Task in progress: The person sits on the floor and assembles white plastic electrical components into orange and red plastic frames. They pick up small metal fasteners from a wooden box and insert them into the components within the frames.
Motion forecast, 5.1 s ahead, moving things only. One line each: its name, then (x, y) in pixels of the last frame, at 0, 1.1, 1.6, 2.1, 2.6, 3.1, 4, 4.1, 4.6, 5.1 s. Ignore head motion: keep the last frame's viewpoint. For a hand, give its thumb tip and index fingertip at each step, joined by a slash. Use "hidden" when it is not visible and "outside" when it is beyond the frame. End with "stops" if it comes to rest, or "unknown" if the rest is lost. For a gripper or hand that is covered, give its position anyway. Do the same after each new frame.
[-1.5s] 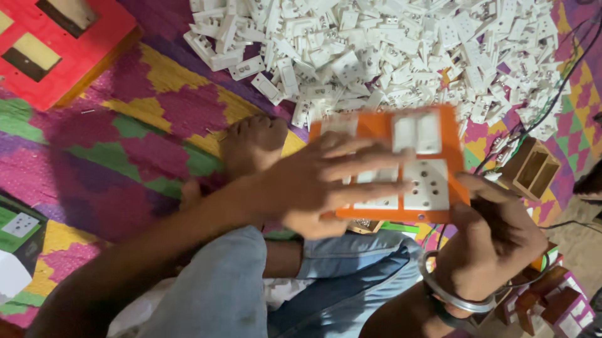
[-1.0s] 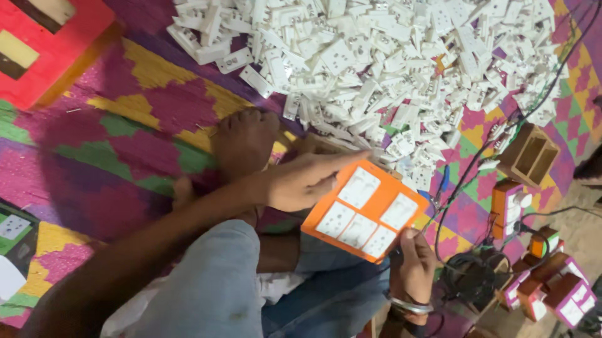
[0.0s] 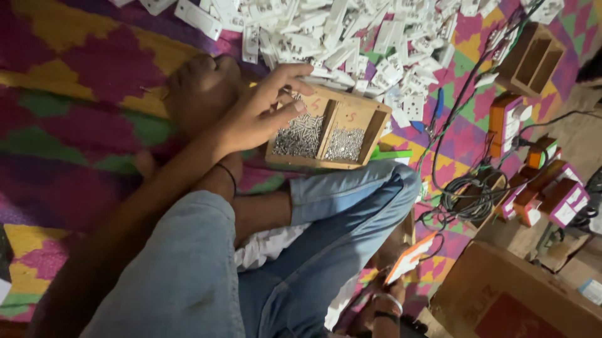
orange faceplate with white switches and sockets: (410, 258) (396, 243) (391, 242) (489, 93) outside outside outside outside outside hidden
wooden back box of orange switchboard: (395, 242) (395, 242) (429, 160) (464, 74) outside outside outside stops
red faceplate with five cutouts: outside outside outside outside outside outside outside outside hidden (312, 242)
wooden back box of red switchboard: outside outside outside outside outside outside (3, 33) (15, 34) (82, 41) (405, 148)
left hand: (302, 109)/(310, 71) (298, 109)/(307, 76) (296, 109)/(304, 77) (293, 112)/(302, 79) (285, 108)/(293, 78) (285, 111)/(294, 83) unknown
right hand: (409, 275)/(405, 271) (392, 242)/(425, 233) (365, 255)/(409, 224) (449, 118)/(527, 82) outside outside (347, 135)/(357, 122) (339, 135)/(349, 122) (182, 214)/(196, 124) (428, 179)/(408, 159)

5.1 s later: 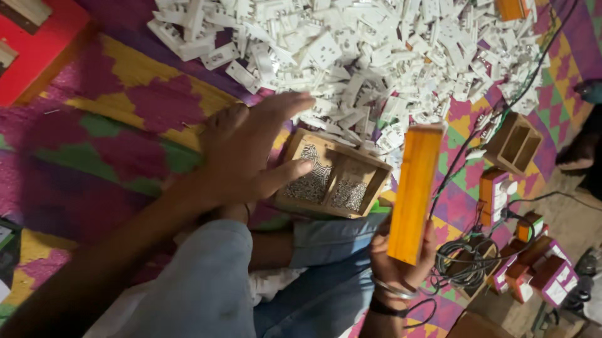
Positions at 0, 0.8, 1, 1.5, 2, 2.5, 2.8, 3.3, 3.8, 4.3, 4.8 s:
red faceplate with five cutouts: (313, 237) (397, 304) (396, 292) (401, 291) (402, 292) (402, 290) (404, 290) (412, 263) (429, 212) (353, 176) (346, 182)
wooden back box of red switchboard: (414, 195) (373, 322) (375, 312) hidden hidden hidden hidden (397, 303) (397, 186) (333, 158) (324, 166)
left hand: (309, 173)/(308, 109) (325, 146)/(326, 115) (325, 145)/(326, 111) (321, 150)/(319, 123) (319, 147)/(318, 127) (319, 147)/(318, 129) (320, 147)/(318, 134) (321, 146)/(319, 134) (333, 181)/(341, 138) (316, 219)/(353, 145) (294, 219)/(358, 163)
right hand: (434, 225)/(417, 206) (412, 307)/(409, 303) (395, 301)/(397, 304) (357, 276)/(368, 275) (362, 274)/(371, 272) (367, 278)/(375, 273) (367, 279)/(374, 273) (397, 299)/(401, 287) (385, 239)/(389, 227) (321, 216)/(325, 196) (313, 220)/(316, 199)

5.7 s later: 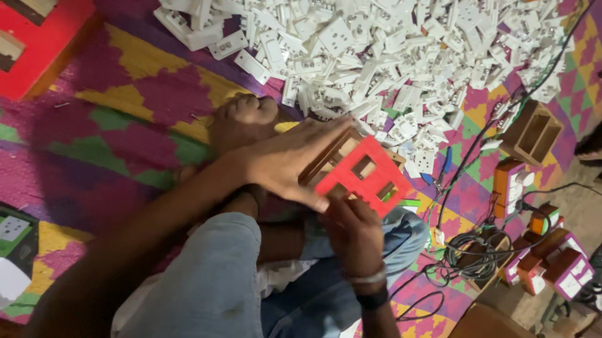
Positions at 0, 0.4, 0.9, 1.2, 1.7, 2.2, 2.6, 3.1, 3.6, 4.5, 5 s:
red faceplate with five cutouts: (362, 180) (355, 179) (469, 285) (407, 284) (360, 159) (333, 149) (331, 131) (330, 130) (313, 110) stops
wooden back box of red switchboard: (331, 158) (333, 153) (454, 265) (442, 272) (386, 308) stops
white plastic socket module: hidden hidden hidden hidden hidden hidden (393, 54) (365, 146) hidden hidden hidden
white rocker switch: hidden hidden hidden hidden hidden hidden hidden hidden hidden (382, 49) (409, 102)
left hand: (319, 211)/(348, 116) (325, 157)/(332, 98) (324, 146)/(332, 89) (327, 144)/(334, 92) (322, 143)/(335, 128) (327, 135)/(337, 136) (307, 112)/(303, 119) (288, 117)/(291, 101) (262, 93)/(267, 95) (261, 108)/(260, 75) (260, 106)/(264, 77)
right hand: (327, 217)/(332, 202) (325, 216)/(330, 194) (436, 273)/(450, 274) (455, 285)/(479, 283) (343, 215)/(350, 182) (370, 57)/(377, 37) (394, 70)/(407, 61) (378, 150)/(378, 140) (402, 72)/(405, 63) (372, 54)/(387, 45) (390, 110)/(427, 82)

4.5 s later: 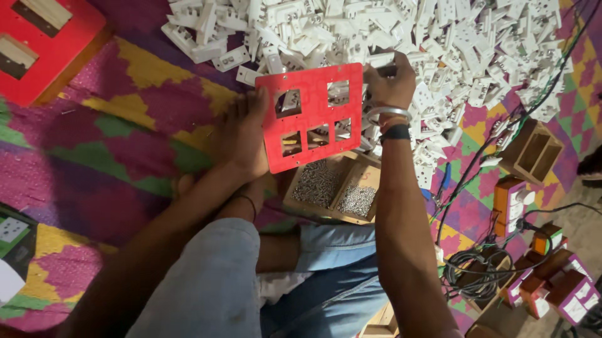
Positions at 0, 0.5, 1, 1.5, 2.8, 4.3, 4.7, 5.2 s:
red faceplate with five cutouts: (310, 116) (314, 118) (318, 122) (320, 123) (319, 131) (320, 125) stops
white rocker switch: (380, 60) (405, 110) (374, 148) (324, 134) (294, 113) (287, 108) stops
white rocker switch: hidden hidden hidden hidden (394, 79) (304, 109) stops
left hand: (263, 117)/(262, 86) (262, 115)/(265, 87) (261, 117)/(269, 91) (268, 115)/(270, 92) (297, 126)/(265, 97) (295, 140)/(283, 101) (290, 132)/(290, 101) (298, 128)/(273, 92)
right hand: (371, 65)/(385, 57) (387, 118)/(422, 91) (365, 151)/(381, 141) (339, 143)/(332, 142) (381, 83)/(399, 73) (347, 138)/(359, 128) (313, 190)/(319, 183) (325, 188)/(326, 179)

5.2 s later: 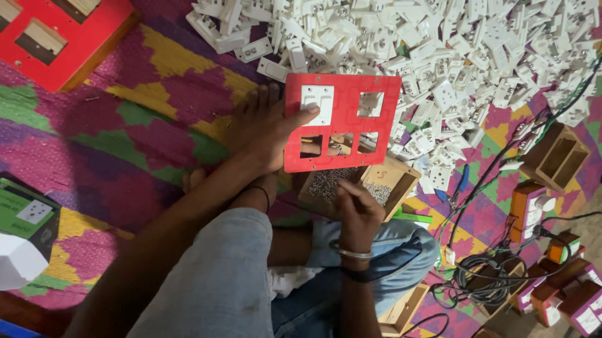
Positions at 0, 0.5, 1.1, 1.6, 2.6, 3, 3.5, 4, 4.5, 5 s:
left hand: (317, 126)/(294, 88) (319, 127)/(291, 90) (325, 126)/(297, 94) (331, 126)/(313, 96) (324, 123)/(296, 99) (319, 121)/(292, 95) (318, 120)/(291, 100) (321, 122)/(290, 102) (323, 120)/(297, 99) (326, 125)/(294, 98)
right hand: (340, 188)/(341, 179) (334, 134)/(332, 128) (328, 128)/(325, 130) (329, 122)/(325, 125) (329, 126)/(333, 133) (325, 123)/(332, 135) (324, 125)/(333, 133) (357, 152)/(358, 156) (328, 186)/(330, 184) (353, 185)/(350, 183)

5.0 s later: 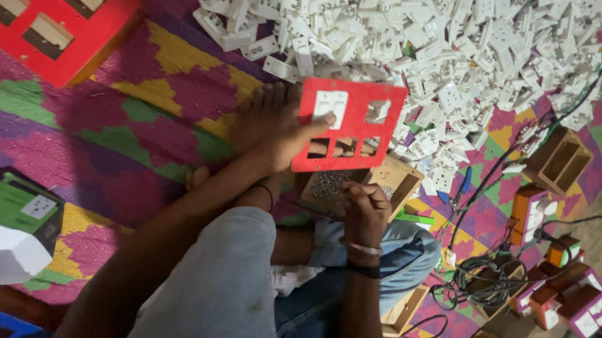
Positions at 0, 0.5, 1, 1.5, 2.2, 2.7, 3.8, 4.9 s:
red faceplate with five cutouts: (349, 125) (351, 130) (350, 130) (345, 136) (351, 123) (352, 130) (352, 123) (350, 122)
white rocker switch: (322, 106) (328, 112) (327, 113) (330, 121) (324, 104) (326, 111) (326, 106) (320, 103)
white rocker switch: (339, 108) (344, 114) (341, 115) (344, 123) (341, 107) (342, 115) (342, 109) (336, 107)
left hand: (330, 124)/(298, 96) (334, 132)/(294, 94) (334, 134)/(292, 95) (334, 138)/(296, 103) (327, 118)/(291, 100) (328, 120)/(290, 98) (328, 119)/(293, 95) (324, 117)/(294, 85)
right hand: (356, 184)/(354, 182) (362, 107)/(361, 101) (351, 109)/(353, 106) (352, 109)/(358, 97) (325, 178)/(329, 175) (334, 188)/(336, 185) (326, 130)/(321, 130) (319, 129)/(321, 136)

